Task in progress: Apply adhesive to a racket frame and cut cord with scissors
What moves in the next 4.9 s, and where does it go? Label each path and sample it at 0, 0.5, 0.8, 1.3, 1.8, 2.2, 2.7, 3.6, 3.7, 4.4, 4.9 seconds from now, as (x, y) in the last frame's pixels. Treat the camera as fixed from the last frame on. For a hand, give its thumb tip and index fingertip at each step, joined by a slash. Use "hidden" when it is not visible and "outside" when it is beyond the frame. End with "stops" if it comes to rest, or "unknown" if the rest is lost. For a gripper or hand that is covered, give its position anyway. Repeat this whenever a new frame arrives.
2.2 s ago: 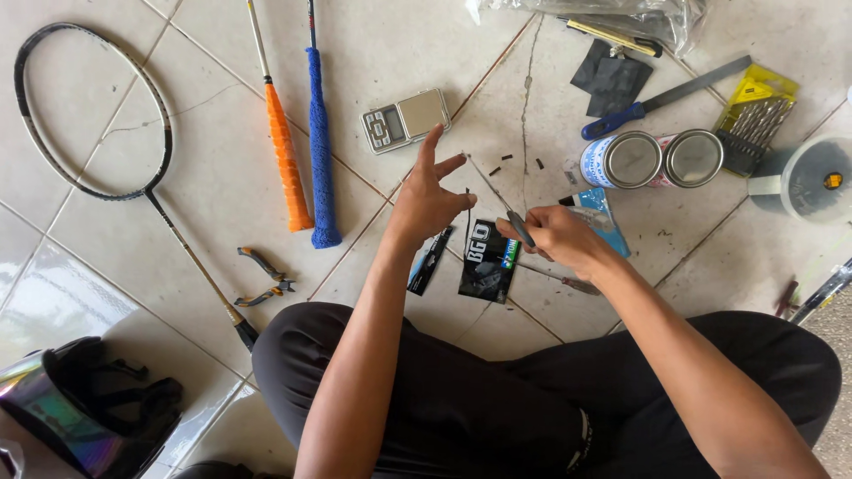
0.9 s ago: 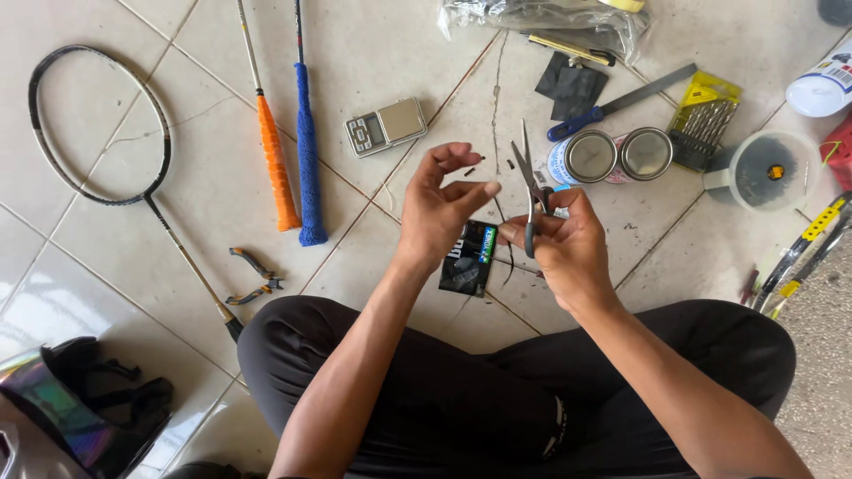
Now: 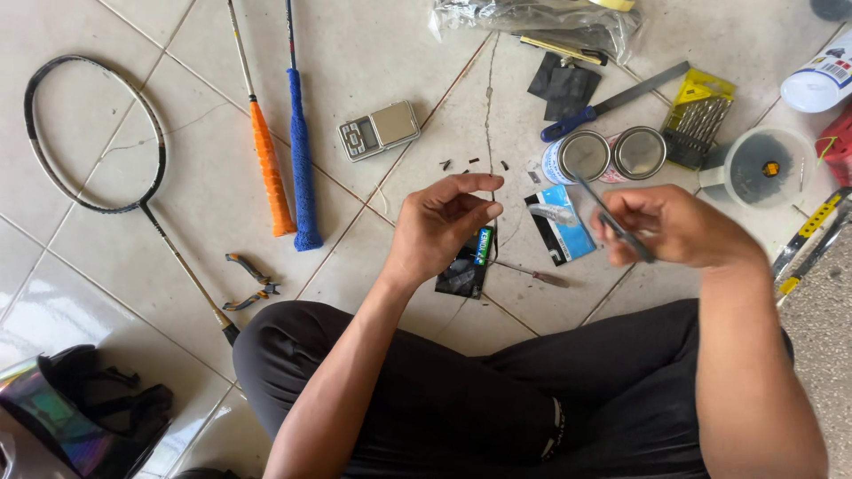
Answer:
grey-handled scissors: (611, 221) (602, 235) (603, 236) (574, 250) (570, 251) (569, 253) (589, 234) (566, 219) (566, 217) (608, 209) (621, 231)
thin black cord strip: (494, 224) (498, 224) (499, 224) (514, 262) (515, 264) (511, 264) (493, 233) (492, 232) (491, 230) (512, 231) (506, 227)
left hand: (498, 210)/(498, 187) (505, 222)/(504, 187) (505, 225)/(510, 198) (524, 256)/(534, 230) (524, 260)/(535, 234) (520, 260)/(532, 226) (498, 218)/(501, 180) (496, 225)/(491, 170) (495, 220)/(488, 170) (515, 218)/(518, 197) (512, 215)/(512, 195)
right hand: (607, 260)/(607, 241) (616, 268)/(627, 258) (618, 269)/(633, 258) (591, 281)/(617, 260) (585, 280)/(617, 255) (592, 281)/(626, 251) (603, 257)/(632, 249) (585, 243)/(600, 244) (590, 242)/(603, 246) (622, 239)/(623, 244) (628, 258)/(643, 254)

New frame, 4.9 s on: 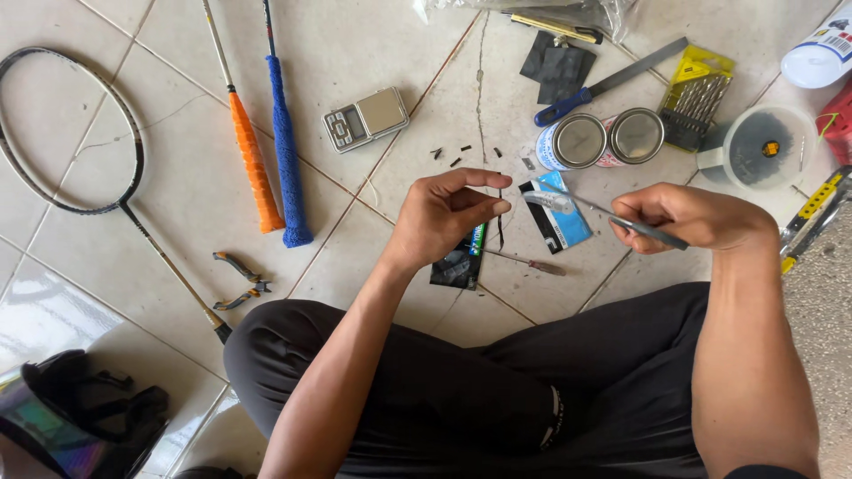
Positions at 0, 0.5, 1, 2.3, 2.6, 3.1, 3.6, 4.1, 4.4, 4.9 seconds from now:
grey-handled scissors: (619, 218) (570, 231) (567, 231) (543, 204) (547, 188) (571, 184) (600, 212) (564, 229) (553, 227) (554, 229)
thin black cord strip: (501, 220) (511, 247) (506, 251) (465, 210) (459, 201) (472, 206) (483, 202) (496, 241) (499, 245) (492, 240)
left hand: (506, 207)/(506, 185) (522, 232)/(530, 214) (517, 235)/(525, 215) (469, 212)/(467, 157) (466, 197)/(456, 154) (486, 200)/(486, 189) (489, 207)/(481, 175) (508, 227)/(514, 208) (511, 231)/(517, 212) (504, 229)/(512, 208)
right hand: (626, 247)/(641, 242) (586, 257)/(613, 243) (589, 259)/(625, 232) (557, 222)/(580, 222) (566, 208)/(578, 218) (595, 208)/(597, 221) (623, 243)/(623, 242) (586, 251)/(610, 239) (570, 253)/(599, 236) (574, 252)/(598, 237)

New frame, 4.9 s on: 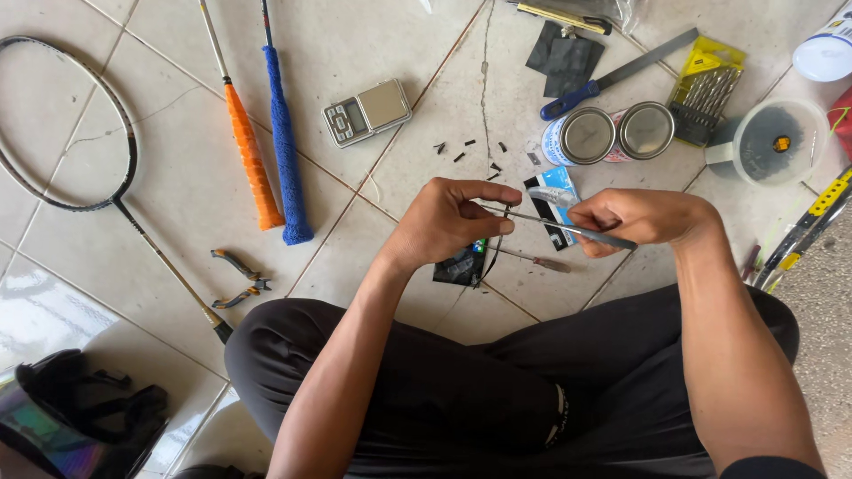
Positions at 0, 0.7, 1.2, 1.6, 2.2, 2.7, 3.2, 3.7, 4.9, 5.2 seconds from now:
grey-handled scissors: (562, 226) (568, 218) (553, 207) (558, 192) (565, 177) stops
thin black cord strip: (502, 239) (481, 222) (469, 210) (459, 195) (372, 160) (346, 209) (354, 194) (359, 175) stops
left hand: (513, 227)/(521, 205) (490, 219)/(494, 184) (473, 206)/(477, 172) (464, 197)/(466, 158) (376, 173)/(361, 105) (352, 167)/(360, 116) (346, 161)/(336, 110) (490, 233)/(515, 128) (518, 245)/(544, 152) (531, 254)/(553, 161)
right hand: (583, 250)/(608, 234) (590, 242)/(610, 239) (572, 232)/(590, 228) (563, 228)/(605, 222) (579, 211)/(602, 204) (586, 194)/(593, 184) (573, 177)/(583, 175) (545, 186)/(574, 158) (577, 166)/(676, 107) (553, 181)/(637, 139)

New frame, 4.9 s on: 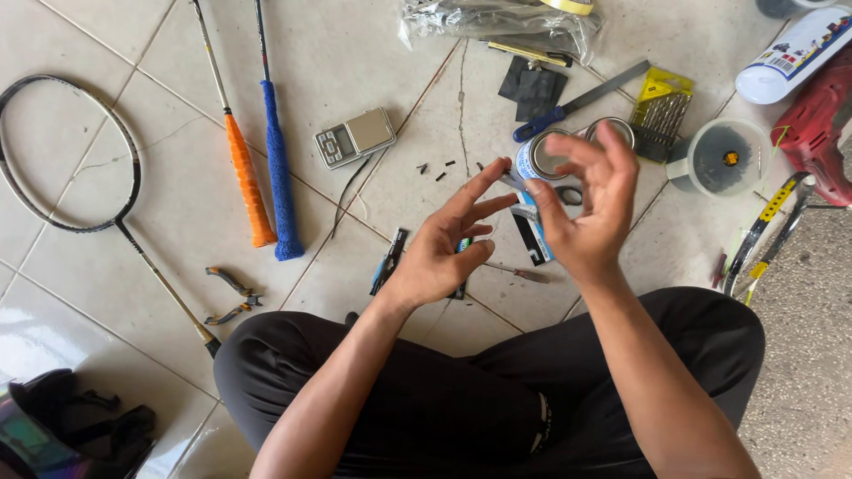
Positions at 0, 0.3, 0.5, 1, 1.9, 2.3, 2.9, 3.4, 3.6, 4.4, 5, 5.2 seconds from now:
left hand: (485, 247)/(501, 162) (497, 255)/(510, 170) (499, 257)/(513, 172) (473, 188)/(469, 150) (479, 181)/(480, 181) (452, 145)/(449, 145) (451, 151)/(453, 138) (438, 142)/(452, 136) (447, 144)/(450, 131) (576, 57)/(573, 37) (535, 124)/(676, 86) (618, 141)/(670, 95)
right hand: (533, 175)/(608, 120) (511, 188)/(577, 148) (518, 182)/(579, 146) (517, 179)/(579, 134) (526, 173)/(571, 129) (601, 153)/(638, 121) (618, 150)/(649, 116) (615, 149)/(648, 116) (614, 150)/(645, 117) (845, 170)/(744, 99) (779, 181)/(752, 100) (787, 185)/(758, 104)

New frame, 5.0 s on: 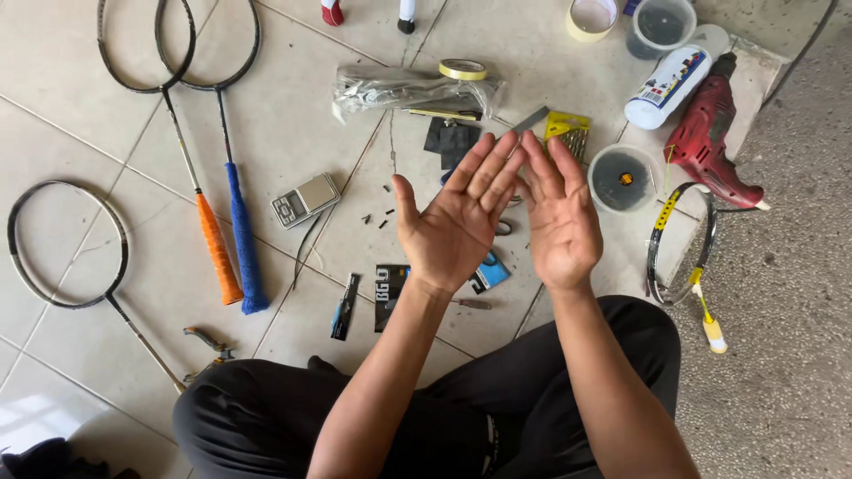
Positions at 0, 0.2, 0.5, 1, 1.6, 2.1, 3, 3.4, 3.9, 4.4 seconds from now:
small screwdriver with reddish handle: (466, 302) (466, 302) (466, 302) (466, 302) (466, 302) (466, 302) (466, 302) (466, 302) (466, 302) (443, 294)
left hand: (388, 176)/(496, 135) (448, 181)/(491, 142) (523, 181)/(514, 160) (478, 191)/(461, 154) (501, 220)/(486, 195) (498, 222)/(475, 203) (552, 191)/(592, 171) (460, 170)/(452, 196) (356, 264)/(355, 235) (372, 269)/(364, 254)
right hand: (583, 197)/(558, 137) (592, 198)/(563, 140) (570, 216)/(567, 147) (537, 196)/(562, 164) (532, 202)/(532, 191) (567, 206)/(528, 192) (599, 168)/(600, 134) (537, 205)/(538, 200) (443, 302)/(435, 279) (439, 301)/(437, 298)

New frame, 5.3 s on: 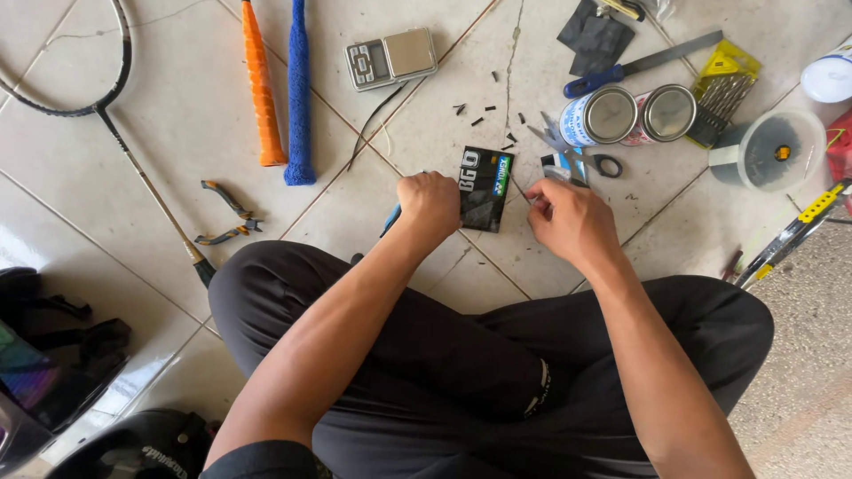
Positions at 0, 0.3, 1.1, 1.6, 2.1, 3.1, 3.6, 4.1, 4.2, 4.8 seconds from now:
small screwdriver with reddish handle: (531, 202) (516, 218) (518, 219) (519, 218) (520, 220) (533, 187) (532, 186) (559, 178) (611, 198) (810, 269)
left hand: (445, 207)/(442, 207) (446, 205)/(443, 206) (450, 204)/(444, 205) (449, 205)/(444, 206) (449, 204)/(444, 205) (449, 206)/(446, 206) (451, 204)/(447, 206) (484, 238)/(452, 221) (508, 242)/(461, 223) (733, 252)/(709, 234)
right hand: (534, 211)/(530, 202) (526, 226)/(520, 220) (525, 227)/(521, 222) (528, 224)/(522, 223) (527, 222)/(520, 222) (529, 190)/(530, 183) (531, 189)/(530, 181) (602, 201)/(601, 189) (669, 223)/(674, 208) outside

